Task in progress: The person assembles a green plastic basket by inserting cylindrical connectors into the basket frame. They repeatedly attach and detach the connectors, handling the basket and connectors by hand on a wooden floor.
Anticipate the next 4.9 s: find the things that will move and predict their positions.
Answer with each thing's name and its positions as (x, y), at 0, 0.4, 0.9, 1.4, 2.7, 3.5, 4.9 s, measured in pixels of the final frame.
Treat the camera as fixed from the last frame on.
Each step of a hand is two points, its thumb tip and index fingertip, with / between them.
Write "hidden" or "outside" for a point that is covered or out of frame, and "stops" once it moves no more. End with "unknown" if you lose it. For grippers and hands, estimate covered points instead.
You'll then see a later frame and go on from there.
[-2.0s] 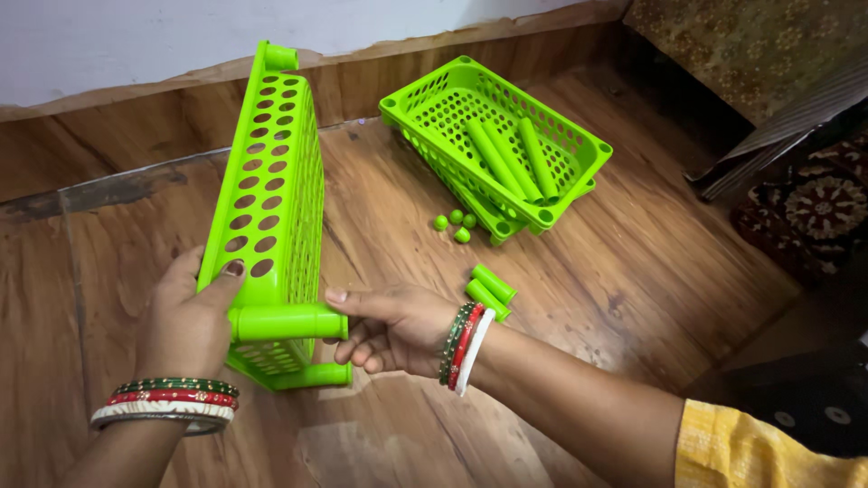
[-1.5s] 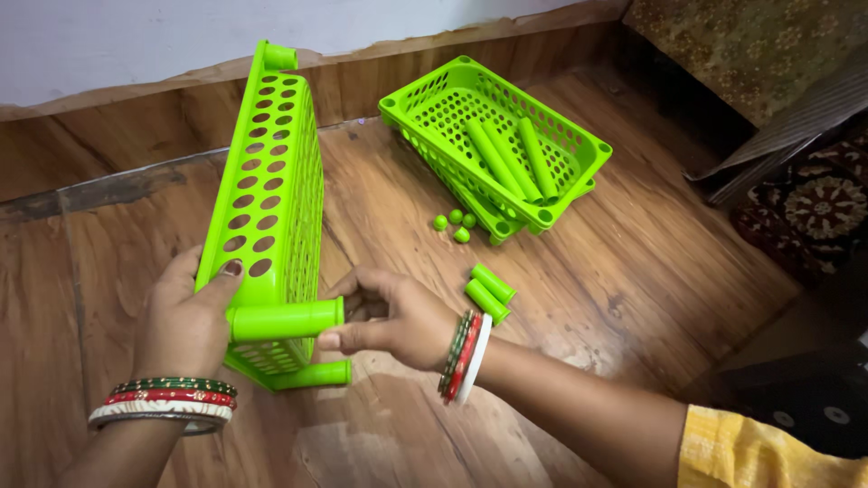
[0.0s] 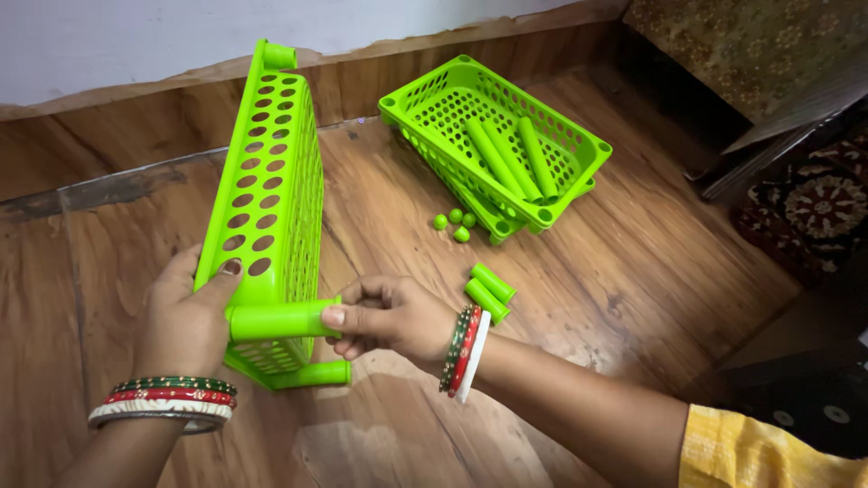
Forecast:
right hand: (335, 313)/(334, 316) (333, 351)/(332, 301) (331, 351)/(329, 304) (335, 297)/(329, 318) (347, 350)/(335, 333) (323, 315)/(332, 330) (326, 325)/(331, 314)

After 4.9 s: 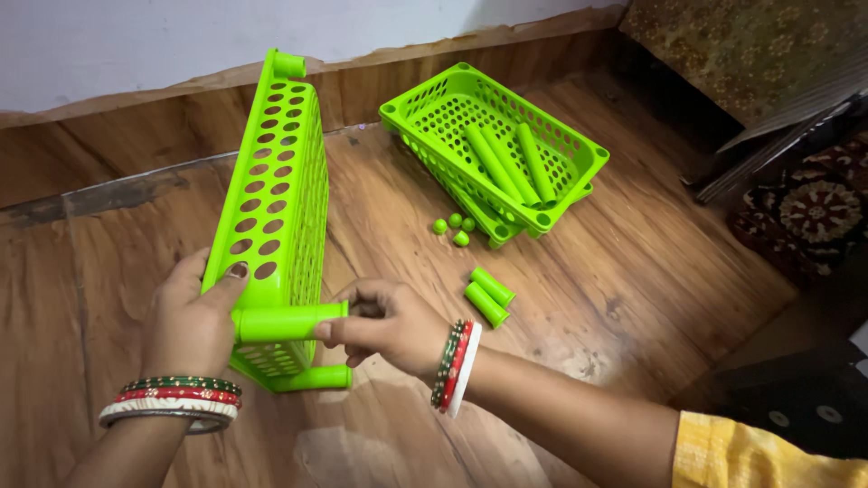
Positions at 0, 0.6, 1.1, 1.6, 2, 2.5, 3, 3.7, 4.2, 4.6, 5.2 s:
right hand: (328, 328)/(332, 318) (319, 325)/(322, 316) (325, 321)/(323, 329) (324, 345)/(317, 300) (338, 296)/(320, 328) (325, 352)/(333, 316) (330, 306)/(336, 312) (317, 337)/(323, 315) (320, 304)/(314, 338) (313, 342)/(323, 315) (323, 309)/(327, 336)

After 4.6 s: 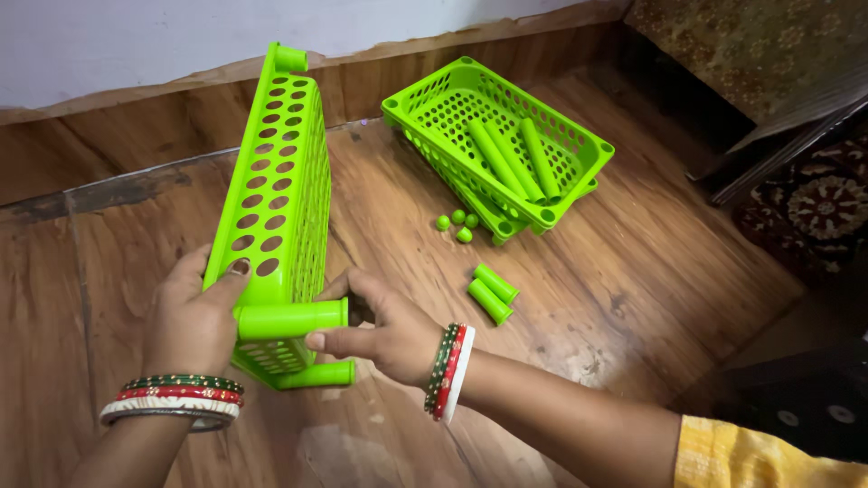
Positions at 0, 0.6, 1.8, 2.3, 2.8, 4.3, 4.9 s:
right hand: (313, 339)/(323, 312) (323, 306)/(328, 334) (325, 307)/(330, 344) (320, 350)/(334, 307) (330, 291)/(321, 339) (349, 273)/(331, 334) (331, 345)/(328, 304)

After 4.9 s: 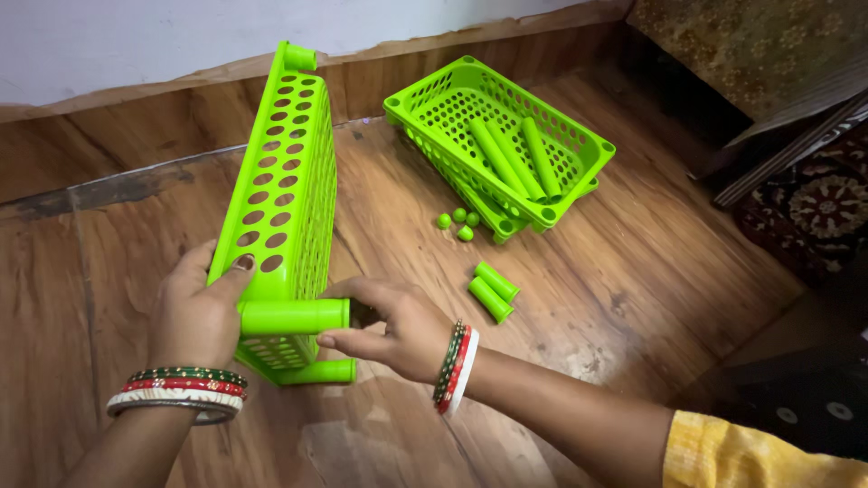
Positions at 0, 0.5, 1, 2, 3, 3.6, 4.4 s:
right hand: (333, 342)/(330, 303) (328, 297)/(333, 319) (324, 309)/(330, 327) (328, 300)/(330, 343) (329, 327)/(330, 312) (329, 344)/(319, 311) (330, 311)/(333, 319)

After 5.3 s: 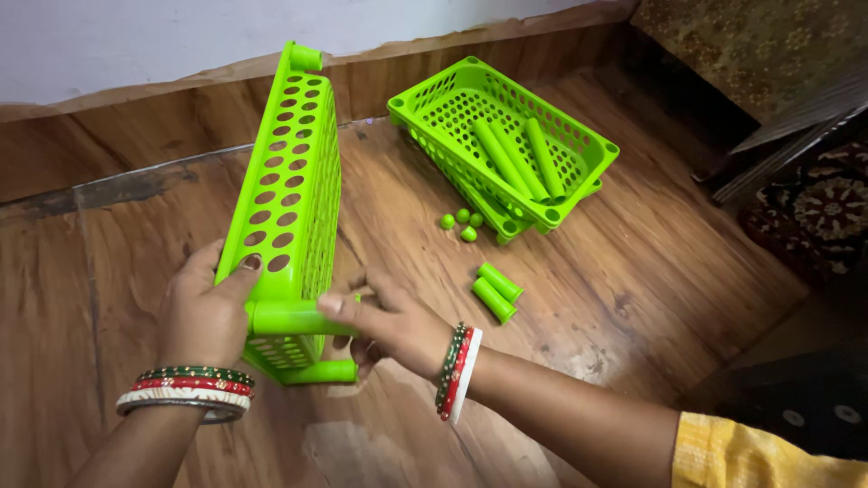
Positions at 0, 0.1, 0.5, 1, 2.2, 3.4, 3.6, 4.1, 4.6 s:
right hand: (333, 302)/(339, 297) (338, 288)/(327, 323) (325, 329)/(337, 314) (325, 347)/(334, 293) (318, 341)/(337, 277) (344, 295)/(341, 340) (334, 323)/(338, 320) (329, 347)/(331, 297) (334, 311)/(332, 329)

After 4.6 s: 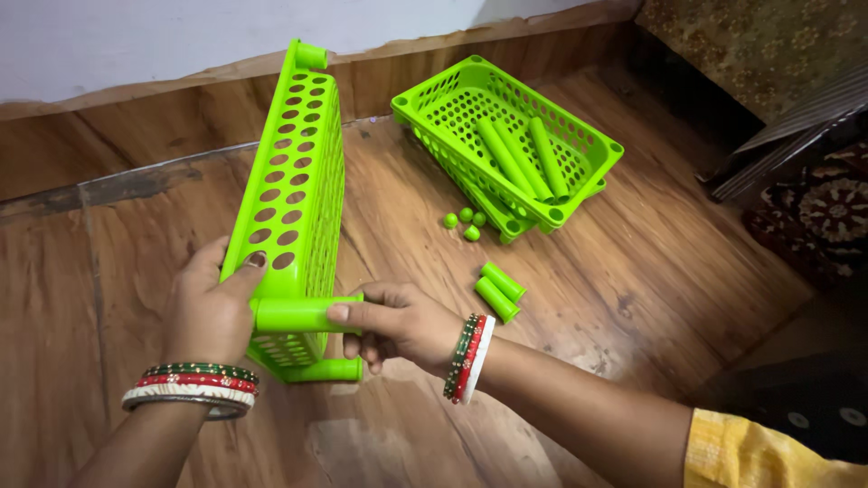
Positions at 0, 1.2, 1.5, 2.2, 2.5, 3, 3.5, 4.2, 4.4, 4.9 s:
short green cylindrical connector: (311, 314) (311, 312) (312, 313) (313, 317) (313, 315) (311, 315) (314, 311) (317, 313) (317, 307) (336, 287)
left hand: (257, 256)/(258, 239) (259, 255)/(257, 239) (257, 258)/(256, 242) (262, 258)/(261, 240) (260, 258)/(260, 240) (258, 258)/(258, 241) (262, 254)/(262, 239) (263, 255)/(261, 241) (258, 252)/(258, 236) (258, 238)/(217, 220)
right hand: (338, 308)/(336, 325) (343, 341)/(342, 299) (342, 330)/(337, 289) (349, 301)/(334, 308) (344, 327)/(337, 296) (347, 296)/(339, 311) (341, 324)/(341, 303) (347, 297)/(345, 309) (343, 327)/(346, 292) (359, 311)/(360, 267)

